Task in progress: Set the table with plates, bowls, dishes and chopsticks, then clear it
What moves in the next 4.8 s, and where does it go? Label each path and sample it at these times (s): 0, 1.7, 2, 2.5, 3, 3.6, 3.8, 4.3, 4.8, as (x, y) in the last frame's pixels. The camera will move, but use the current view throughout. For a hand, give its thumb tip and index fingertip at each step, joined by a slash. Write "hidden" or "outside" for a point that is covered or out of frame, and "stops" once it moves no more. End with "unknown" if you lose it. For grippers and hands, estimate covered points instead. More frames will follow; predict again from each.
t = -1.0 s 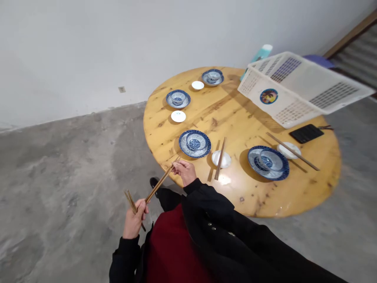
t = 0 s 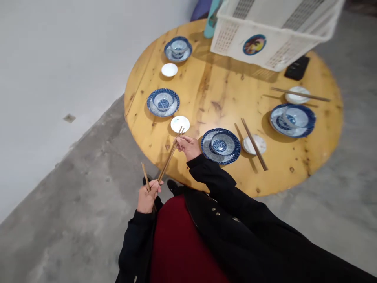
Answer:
pair of brown wooden chopsticks: (170, 156) (181, 121) (182, 120) (180, 121) (175, 119) (178, 119) stops
pair of brown wooden chopsticks: (148, 185) (161, 129) (162, 129) (160, 131) (155, 126) (129, 132) (125, 134) (125, 132) (128, 132)
pair of brown wooden chopsticks: (254, 144) (254, 144) (254, 144) (254, 144) (254, 144) (254, 144) (254, 133) (258, 138) (255, 139)
left hand: (160, 181)/(163, 183) (165, 132)/(165, 138) (165, 133)/(164, 138) (163, 135)/(162, 139) (160, 130)/(160, 136) (137, 130)/(139, 133) (132, 131)/(135, 134) (132, 129)/(134, 132) (136, 129)/(137, 132)
right hand: (176, 138)/(176, 140) (185, 113)/(187, 116) (184, 113)/(187, 116) (182, 113)/(186, 118) (188, 112)/(188, 119) (237, 123)/(232, 127) (249, 131)/(244, 132) (261, 143)/(263, 142) (255, 141)/(256, 140)

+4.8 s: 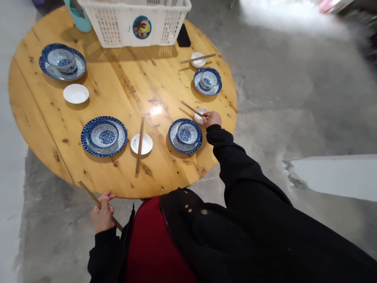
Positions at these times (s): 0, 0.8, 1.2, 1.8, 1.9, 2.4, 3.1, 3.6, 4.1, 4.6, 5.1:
pair of brown wooden chopsticks: (101, 206) (101, 208) (110, 202) (79, 239) (73, 232) (88, 215) (13, 270) outside (9, 151) (35, 108) (61, 92)
pair of brown wooden chopsticks: (197, 112) (199, 113) (202, 121) stops
left hand: (107, 195)/(110, 194) (106, 196)/(108, 194) (119, 193)/(127, 189) (107, 225)/(104, 206) (84, 237)/(82, 217) outside/(91, 269) (29, 282)/(45, 257) outside/(5, 231) outside/(17, 183) (10, 128)/(29, 138) (38, 102)/(46, 112)
right hand: (203, 118)/(202, 115) (204, 118)/(205, 114) (160, 151)/(159, 149) (79, 233)/(87, 226) (74, 225)/(79, 218) (88, 201)/(95, 200) (14, 242)/(40, 233) outside (12, 138)/(27, 142) (50, 97)/(60, 105) (84, 87)/(86, 91)

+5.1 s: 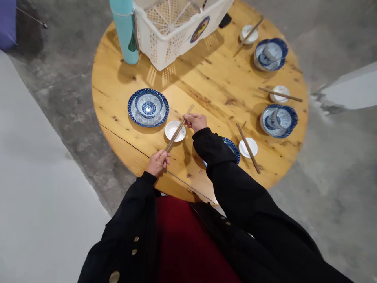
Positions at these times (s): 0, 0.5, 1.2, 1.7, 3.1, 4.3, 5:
pair of brown wooden chopsticks: (248, 148) (248, 148) (248, 148) (248, 148) (248, 148) (248, 148) (263, 140)
pair of brown wooden chopsticks: (178, 131) (176, 128) (175, 128) (174, 128) (186, 127) (168, 123) (249, 145)
left hand: (169, 151)/(169, 156) (168, 147)/(168, 152) (163, 146)/(163, 154) (129, 153)/(133, 154) (193, 151)/(188, 144) (190, 158)/(191, 156) (279, 161)/(271, 160)

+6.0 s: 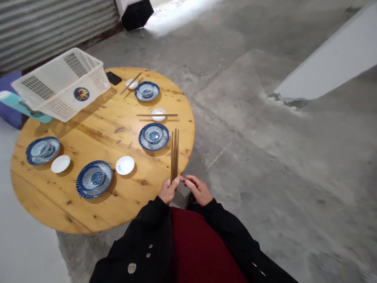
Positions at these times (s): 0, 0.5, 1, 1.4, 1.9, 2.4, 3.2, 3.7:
pair of brown wooden chopsticks: (173, 156) (261, 146) (217, 115) (174, 114) (166, 115) (184, 60) (165, 59) (152, 64)
pair of brown wooden chopsticks: (157, 116) (157, 116) (157, 116) (157, 116) (161, 111) (181, 63) (162, 63) (151, 69)
left hand: (180, 177)/(184, 181) (257, 170)/(248, 178) (232, 120)/(222, 122) (186, 108)/(189, 113) (174, 105)/(174, 111) (192, 50)/(193, 59) (169, 49)/(174, 55) (153, 54)/(157, 59)
right hand: (185, 181)/(182, 179) (264, 142)/(253, 143) (218, 116)/(215, 121) (184, 108)/(182, 109) (176, 112)/(179, 115) (200, 61)/(200, 70) (180, 64)/(180, 70) (166, 67)/(169, 73)

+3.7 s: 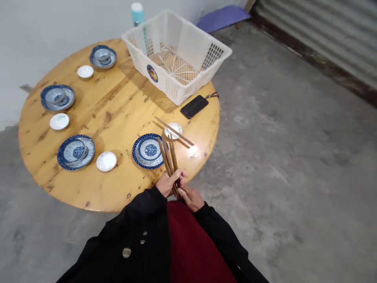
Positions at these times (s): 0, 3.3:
left hand: (180, 169)/(187, 177) (205, 144)/(198, 148)
right hand: (179, 190)/(175, 191) (183, 132)/(187, 136)

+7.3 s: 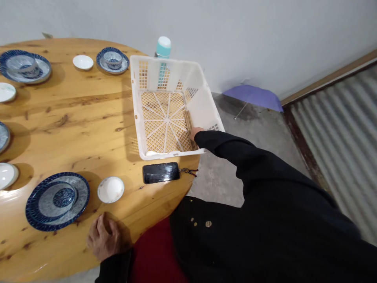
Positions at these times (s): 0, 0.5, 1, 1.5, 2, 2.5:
right hand: (187, 138)/(191, 135) (188, 138)/(191, 135) (194, 110)/(192, 113) (164, 220)/(163, 220) (152, 244)/(154, 234) outside

